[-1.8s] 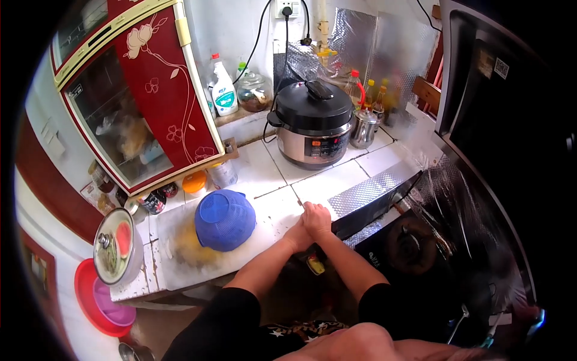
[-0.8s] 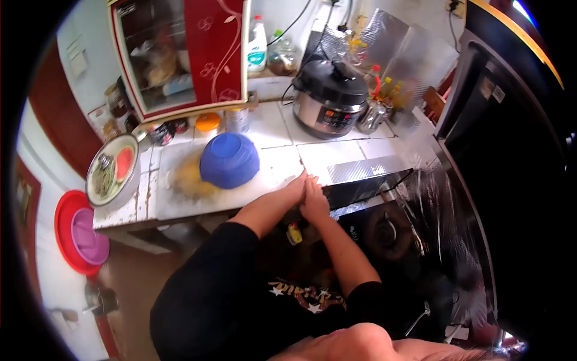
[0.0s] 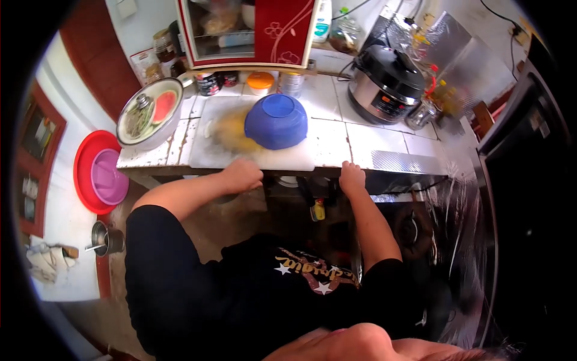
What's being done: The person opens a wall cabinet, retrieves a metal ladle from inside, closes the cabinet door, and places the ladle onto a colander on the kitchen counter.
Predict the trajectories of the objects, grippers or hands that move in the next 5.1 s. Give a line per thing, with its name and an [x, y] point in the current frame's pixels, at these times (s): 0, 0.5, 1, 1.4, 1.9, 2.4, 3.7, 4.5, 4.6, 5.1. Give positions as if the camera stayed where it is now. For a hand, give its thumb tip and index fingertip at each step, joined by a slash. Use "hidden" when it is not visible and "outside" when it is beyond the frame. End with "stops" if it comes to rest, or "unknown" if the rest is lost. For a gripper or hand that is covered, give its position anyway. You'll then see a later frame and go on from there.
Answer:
left hand: [258, 187]/[254, 179] [162, 177]/[160, 164] [171, 169]/[169, 163] [173, 170]/[171, 165] [177, 171]/[175, 164] stops

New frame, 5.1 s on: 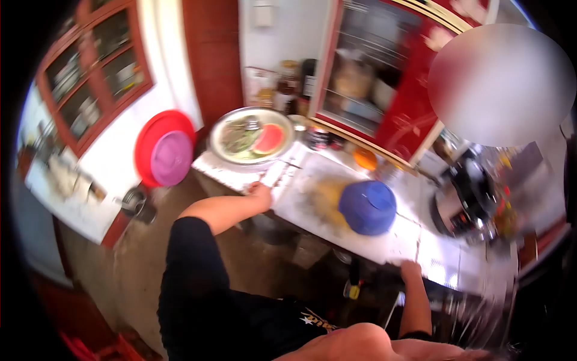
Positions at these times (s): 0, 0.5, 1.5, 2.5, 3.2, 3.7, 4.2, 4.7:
left hand: [256, 202]/[256, 199] [250, 202]/[250, 197] [254, 200]/[251, 196] [183, 246]/[183, 248] [111, 203]/[110, 207] unknown
right hand: [404, 267]/[404, 269] [401, 269]/[402, 265] [401, 269]/[403, 267] [334, 276]/[333, 268] [139, 142]/[141, 143] [88, 59]/[91, 58] [80, 36]/[84, 33] [81, 37]/[84, 35]

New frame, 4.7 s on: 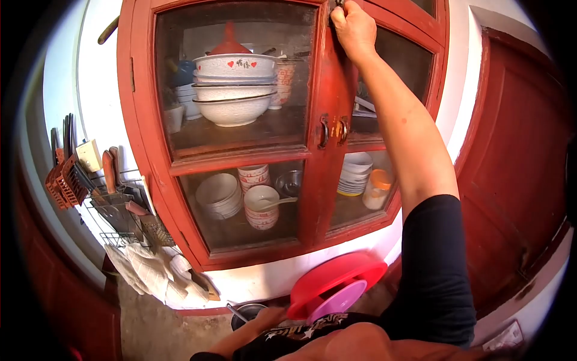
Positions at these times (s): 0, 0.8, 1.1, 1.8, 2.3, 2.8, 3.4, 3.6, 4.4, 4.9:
metal ladle: hidden hidden hidden hidden [375, 203] [335, 200] [327, 198] [320, 193] [326, 196] [368, 297]
red wooden cabinet door with glass panes: [373, 143] [392, 175] [448, 196] [450, 191] [446, 184] [426, 163] [375, 143] [371, 149] stops
left hand: [287, 317]/[282, 317] [324, 261]/[321, 249] [346, 236]/[349, 225] [337, 185]/[335, 185] [342, 174]/[341, 173] [329, 157]/[330, 159] [326, 168]/[325, 169] [321, 165]/[322, 162] [318, 178]/[320, 173] [367, 280]/[367, 280]
right hand: [339, 8]/[345, 13] [416, 175]/[419, 181] [491, 210]/[489, 196] [496, 213]/[493, 198] [485, 205]/[481, 200] [457, 193]/[455, 201] [353, 144]/[359, 146] [354, 111]/[364, 112] [343, 12]/[342, 16] [375, 280]/[374, 278]

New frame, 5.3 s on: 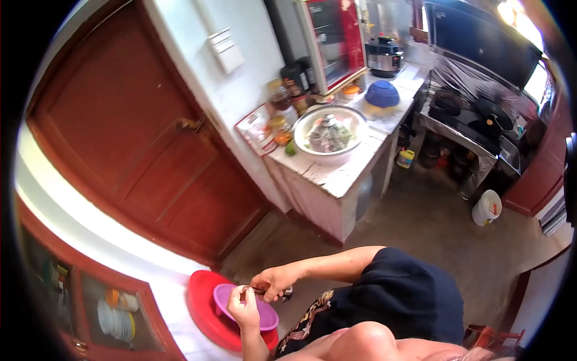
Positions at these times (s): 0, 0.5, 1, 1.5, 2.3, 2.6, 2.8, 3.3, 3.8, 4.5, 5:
metal ladle: [266, 292] [431, 185] [445, 152] [449, 123] [459, 103] [460, 106] [461, 107] [460, 106] [451, 96] [429, 84] [427, 82]
left hand: [250, 290]/[249, 290] [417, 199]/[421, 196] [442, 159]/[443, 157] [448, 131]/[450, 130] [460, 108]/[459, 108] [458, 107]/[458, 105] [460, 106]/[462, 107] [455, 110]/[459, 116] [450, 99]/[455, 101] [435, 85]/[436, 87] [433, 84]/[434, 86]
right hand: [266, 302]/[257, 297] [431, 189]/[429, 185] [447, 156]/[442, 150] [453, 128]/[448, 122] [461, 106]/[460, 104] [462, 110]/[461, 108] [462, 113]/[461, 111] [462, 111]/[461, 109] [458, 101]/[457, 98] [444, 94]/[441, 92] [438, 88]/[436, 90]

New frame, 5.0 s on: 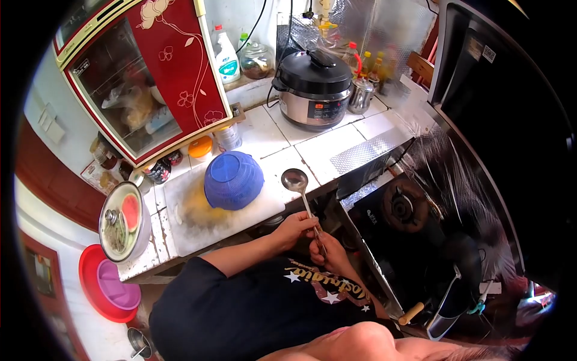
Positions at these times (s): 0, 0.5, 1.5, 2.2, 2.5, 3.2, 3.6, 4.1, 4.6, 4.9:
metal ladle: [307, 207] [302, 200] [322, 210] [313, 196] [316, 192] [277, 174] [256, 178] [266, 175] [297, 180] [297, 181]
left hand: [318, 219]/[318, 224] [314, 214]/[316, 220] [319, 221]/[321, 225] [311, 210]/[313, 212] [311, 207]/[314, 210] [276, 200]/[280, 202] [255, 203]/[258, 206] [262, 202]/[266, 204] [278, 204]/[281, 202] [280, 204]/[283, 201]
right hand: [320, 235]/[311, 237] [317, 228]/[312, 231] [300, 236]/[300, 234] [295, 228]/[295, 227] [296, 224]/[296, 223] [270, 219]/[270, 215] [250, 224]/[251, 225] [254, 220]/[255, 223] [265, 213]/[262, 213] [265, 212]/[262, 211]

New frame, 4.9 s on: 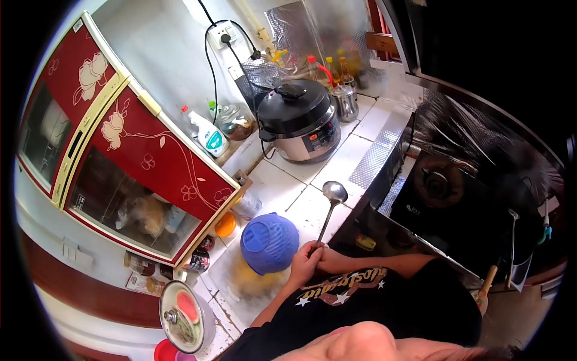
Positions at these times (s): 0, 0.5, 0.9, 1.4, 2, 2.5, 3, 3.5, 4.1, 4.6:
metal ladle: [326, 220] [324, 226] [323, 225] [311, 234] [311, 237] [299, 232] [310, 235] [309, 237] [306, 229] [312, 224]
left hand: [320, 249]/[322, 245] [321, 253]/[324, 250] [321, 254]/[325, 252] [327, 252]/[330, 252] [326, 254]/[330, 251] [315, 249]/[317, 248] [319, 258]/[322, 251] [319, 259]/[323, 253] [314, 251]/[315, 243] [309, 246]/[309, 240]
right hand: [310, 261]/[308, 261] [314, 269]/[312, 265] [315, 270]/[314, 266] [318, 274]/[315, 269] [320, 276]/[316, 271] [319, 273]/[318, 268] [322, 259]/[315, 252] [323, 260]/[315, 255] [324, 258]/[323, 256] [321, 260]/[321, 258]

